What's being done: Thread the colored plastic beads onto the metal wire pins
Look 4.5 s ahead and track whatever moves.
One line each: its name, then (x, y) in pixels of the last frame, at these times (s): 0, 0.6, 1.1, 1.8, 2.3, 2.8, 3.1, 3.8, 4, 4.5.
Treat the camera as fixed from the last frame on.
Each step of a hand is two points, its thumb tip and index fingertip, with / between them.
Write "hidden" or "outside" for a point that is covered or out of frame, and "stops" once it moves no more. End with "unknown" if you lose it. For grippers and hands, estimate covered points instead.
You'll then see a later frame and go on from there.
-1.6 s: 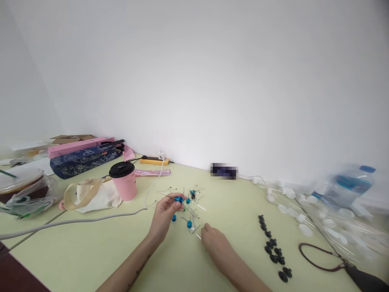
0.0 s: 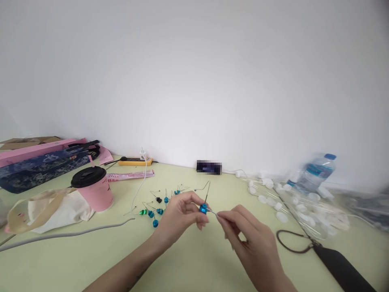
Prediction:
blue bead on wire pin: (203, 208) (203, 206) (202, 205) (194, 204) (191, 206) (193, 208) (194, 209) (196, 211) hidden hidden
thin metal rod tool: (214, 213) (211, 211) (209, 211) (209, 210) (209, 210) (209, 210) (206, 212) (205, 209) (210, 211) (208, 209)
left hand: (209, 217)/(205, 209) (209, 213)/(205, 205) (207, 210)/(204, 209) (202, 203)/(204, 209) (204, 204)/(204, 213) (202, 210)/(207, 212) (203, 206)/(203, 215) stops
right hand: (223, 221)/(217, 222) (217, 210)/(218, 221) (214, 209)/(216, 220) (217, 198)/(217, 225) (212, 204)/(211, 220) (214, 201)/(218, 223) (211, 212)/(212, 220) (211, 210)/(206, 210) (217, 200)/(207, 223) (215, 205)/(208, 204)

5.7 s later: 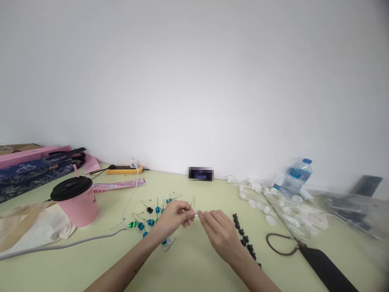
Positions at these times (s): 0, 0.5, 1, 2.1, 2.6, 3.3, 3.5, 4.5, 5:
blue bead on wire pin: hidden (191, 228) (188, 236) (172, 227) (180, 242) (178, 227) (179, 224) (213, 229) (225, 224)
thin metal rod tool: (197, 215) (212, 206) (218, 194) hidden (197, 241) (214, 218) (218, 215) hidden hidden
left hand: (197, 210)/(195, 217) (203, 222)/(199, 235) (200, 234)/(199, 246) (182, 223)/(182, 233) (196, 244)/(196, 251) (183, 227)/(185, 225) (183, 224)/(183, 224) (217, 237)/(221, 234) (220, 225)/(222, 214)
right hand: (204, 220)/(196, 215) (219, 205)/(217, 214) (224, 198)/(220, 201) (202, 257)/(200, 266) (204, 237)/(206, 250) (224, 227)/(223, 233) (224, 223)/(224, 228) (211, 204)/(211, 210) (229, 214)/(225, 222)

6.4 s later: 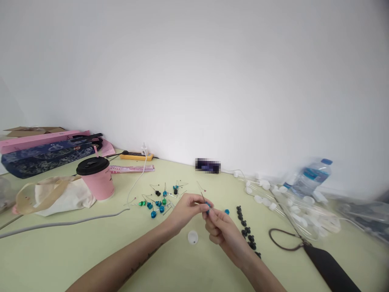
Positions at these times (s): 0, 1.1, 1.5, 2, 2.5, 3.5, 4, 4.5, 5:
blue bead on wire pin: (208, 208) (207, 208) (204, 216) (201, 211) (197, 205) hidden hidden hidden (197, 214)
left hand: (210, 205)/(213, 204) (209, 210)/(214, 211) (210, 209)/(209, 221) (205, 199)/(204, 210) (203, 198)/(203, 209) (206, 205)/(207, 215) (206, 210)/(209, 213) (204, 200)/(205, 209) (205, 206)/(202, 217)
right hand: (211, 208)/(206, 220) (214, 210)/(213, 222) (212, 212)/(211, 221) (219, 201)/(216, 225) (219, 205)/(211, 201) (212, 211)/(207, 220) (216, 203)/(215, 224) (221, 203)/(208, 213) (209, 217)/(206, 205)

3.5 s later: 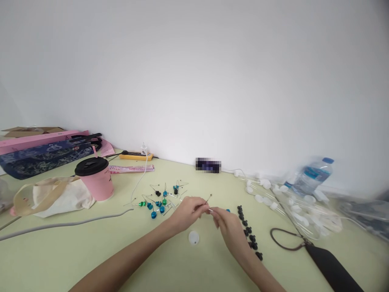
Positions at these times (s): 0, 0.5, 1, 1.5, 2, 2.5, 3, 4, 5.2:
blue bead on wire pin: hidden hidden hidden (198, 214) (195, 206) (191, 216) (187, 226) (212, 218) (232, 207)
thin metal rod tool: (210, 209) (210, 213) (211, 207) (209, 210) (207, 214) (221, 207) (204, 219) (241, 191) (247, 195)
left hand: (207, 205)/(208, 215) (207, 211)/(210, 213) (205, 201)/(206, 209) (206, 207)/(203, 217) (203, 206)/(203, 216) (199, 230)/(196, 242) (194, 226)/(194, 231) (214, 223)/(215, 221) (233, 212)/(233, 207)
right hand: (214, 211)/(208, 220) (218, 204)/(216, 225) (222, 203)/(209, 213) (210, 217)/(207, 205) (210, 214)/(210, 222) (227, 208)/(230, 220) (210, 218)/(210, 230) (246, 194)/(244, 202) (252, 196)/(252, 206)

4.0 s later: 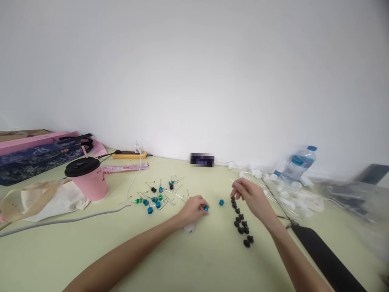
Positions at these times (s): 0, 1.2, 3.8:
blue bead on wire pin: (206, 208) (225, 197) (224, 199)
left hand: (208, 213)/(209, 211) (226, 202)/(226, 197) (236, 209)/(236, 204)
right hand: (236, 184)/(234, 190) (241, 185)/(241, 194) (247, 198)/(242, 202)

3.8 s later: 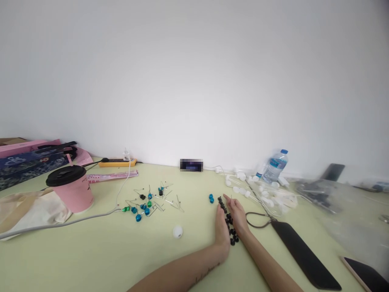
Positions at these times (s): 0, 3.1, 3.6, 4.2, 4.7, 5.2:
right hand: (231, 198)/(227, 202) (237, 205)/(231, 210) (244, 214)/(236, 212) (244, 212)/(237, 216) (253, 224)/(250, 231) (250, 254)/(252, 254)

